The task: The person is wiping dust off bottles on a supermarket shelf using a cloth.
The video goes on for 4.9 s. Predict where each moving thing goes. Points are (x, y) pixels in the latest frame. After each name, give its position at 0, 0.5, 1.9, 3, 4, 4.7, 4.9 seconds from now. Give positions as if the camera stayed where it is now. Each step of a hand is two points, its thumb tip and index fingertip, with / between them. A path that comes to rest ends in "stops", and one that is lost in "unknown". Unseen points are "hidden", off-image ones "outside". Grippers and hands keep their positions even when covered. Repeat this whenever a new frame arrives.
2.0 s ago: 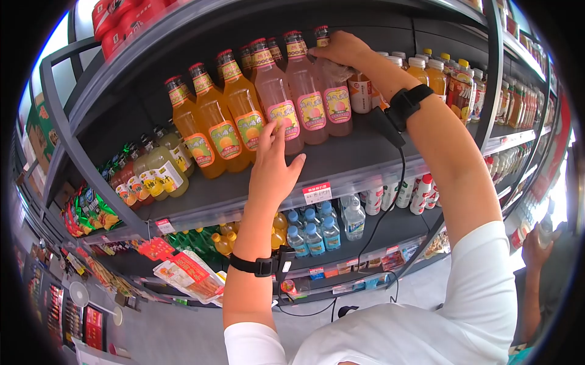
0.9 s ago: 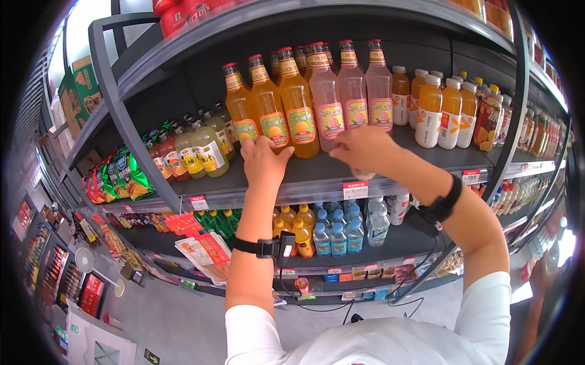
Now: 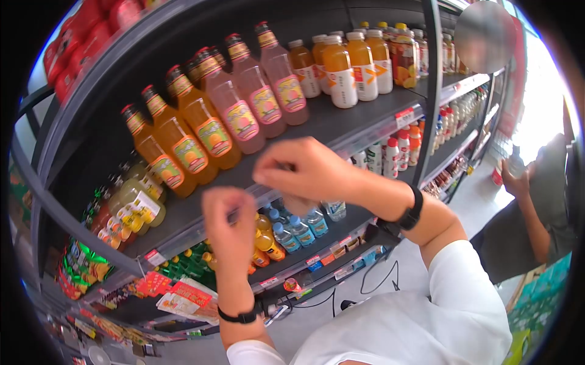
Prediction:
brown cloth: (298, 199) (424, 255) (444, 168) (381, 72) (354, 101) (366, 108) (380, 106)
orange drink bottle with white cap: (339, 72) (339, 72) (339, 72) (329, 156) (301, 121) (293, 109) (287, 108)
left hand: (253, 201)/(242, 198) (275, 307)/(273, 298) (369, 70)/(335, 63) (384, 169)/(337, 147) (348, 142)/(308, 121) (330, 113)/(298, 102) (323, 111)/(291, 102)
right hand: (266, 181)/(265, 175) (416, 232)/(412, 238) (438, 158)/(428, 158) (376, 77)/(366, 62) (372, 111)/(366, 112) (378, 108)/(369, 116) (380, 80)/(370, 79)

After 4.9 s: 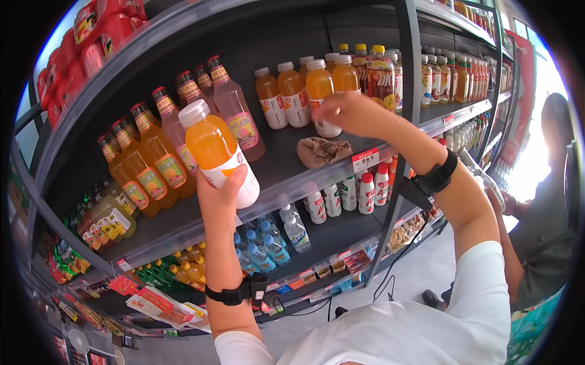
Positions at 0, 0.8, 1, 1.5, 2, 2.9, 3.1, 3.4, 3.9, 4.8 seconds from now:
brown cloth: (323, 151) (323, 151) (323, 151) (323, 151) (323, 151) (323, 151) (320, 154) (316, 157) (378, 125) (374, 128)
orange drink bottle with white cap: (219, 155) (227, 151) (227, 150) (227, 152) (163, 202) (153, 252) (160, 247) (174, 247) (195, 246) (197, 255)
orange drink bottle with white cap: (322, 95) (324, 99) (334, 97) (370, 94) (265, 110) (163, 185) stops
orange drink bottle with white cap: (346, 78) (346, 78) (346, 78) (346, 78) (346, 78) (346, 78) (346, 78) (346, 78) (346, 78) (279, 114)
left hand: (240, 166)/(220, 151) (249, 157)/(230, 146) (247, 156)/(230, 147) (247, 157)/(227, 145) (187, 207)/(164, 192) (173, 260)/(153, 247) (180, 257)/(160, 241) (193, 259)/(173, 240) (216, 259)/(192, 236) (220, 266)/(193, 248)
right hand: (330, 119)/(321, 118) (309, 71)/(321, 57) (321, 65)/(331, 51) (356, 63)/(366, 49) (243, 66)/(251, 45) (136, 165)/(144, 147) (162, 150)/(161, 136) (295, 147)/(292, 133) (367, 121)/(367, 118) (257, 78)/(267, 61)

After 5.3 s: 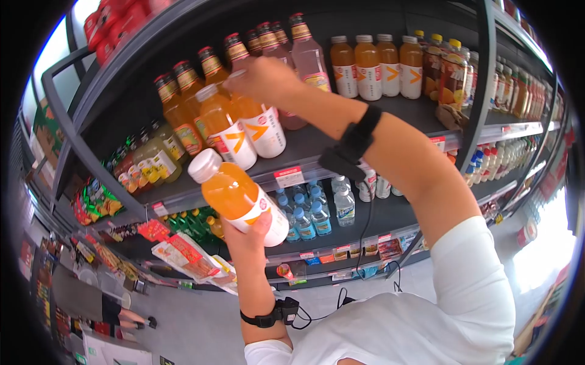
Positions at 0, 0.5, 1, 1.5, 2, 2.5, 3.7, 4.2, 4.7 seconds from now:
orange drink bottle with white cap: (239, 197) (259, 191) (263, 195) (264, 194) (257, 205) (260, 205) (215, 249) (205, 266) (231, 230)
orange drink bottle with white cap: (368, 68) (368, 68) (368, 70) (323, 93) (285, 99) stops
orange drink bottle with white cap: (345, 68) (345, 68) (345, 68) (345, 68) (345, 68) (344, 66) (183, 141) (190, 144) (194, 142)
left hand: (265, 214)/(238, 193) (284, 207)/(254, 184) (291, 210)/(261, 189) (291, 208)/(261, 190) (285, 220)/(254, 199) (289, 218)/(257, 200) (248, 258)/(215, 242) (234, 274)/(204, 259) (257, 243)/(227, 224)
right hand: (227, 88)/(243, 77) (320, 26)/(324, 22) (356, 46)/(361, 37) (303, 60)/(310, 47) (277, 51)/(285, 50) (328, 41)/(339, 37) (154, 103)/(163, 85) (163, 125)/(172, 114) (236, 32)/(247, 35)

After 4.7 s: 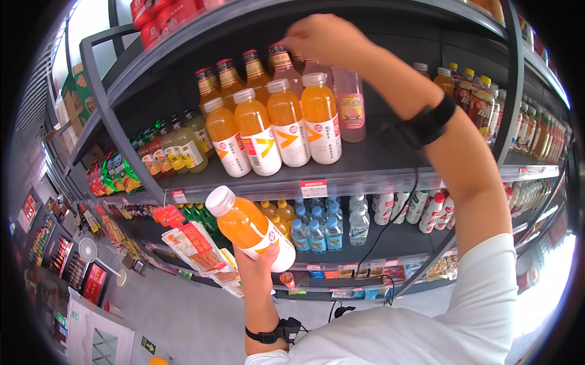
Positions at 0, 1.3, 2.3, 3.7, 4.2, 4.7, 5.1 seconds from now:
brown cloth: hidden hidden hidden (469, 155) (425, 132) (430, 131) (379, 123)
orange drink bottle with white cap: (250, 229) (283, 217) (284, 221) (318, 200) (347, 183) (395, 144) (394, 122)
orange drink bottle with white cap: (420, 71) (383, 107) (392, 84) stops
orange drink bottle with white cap: (443, 82) (443, 82) (440, 101) (388, 118) stops
left hand: (274, 245)/(247, 222) (306, 236)/(283, 211) (303, 241)/(279, 213) (339, 222)/(315, 188) (369, 209)/(348, 171) (417, 175)/(390, 134) (422, 154)/(389, 116)
right hand: (286, 42)/(295, 46) (372, 69)/(373, 60) (432, 75)/(436, 73) (454, 144)/(458, 135) (433, 130)/(425, 119) (424, 139)/(423, 135) (373, 133)/(362, 128)

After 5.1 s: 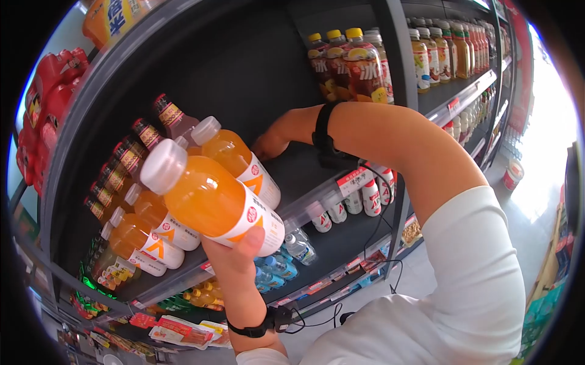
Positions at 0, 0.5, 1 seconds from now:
brown cloth: (260, 149) (310, 111) (326, 138)
orange drink bottle with white cap: (214, 199) (212, 216) (214, 229)
left hand: (255, 226)/(218, 182) (251, 247)/(215, 198) (250, 258)/(216, 207)
right hand: (256, 164)/(247, 163) (313, 112)/(315, 112) (329, 145)/(330, 142)

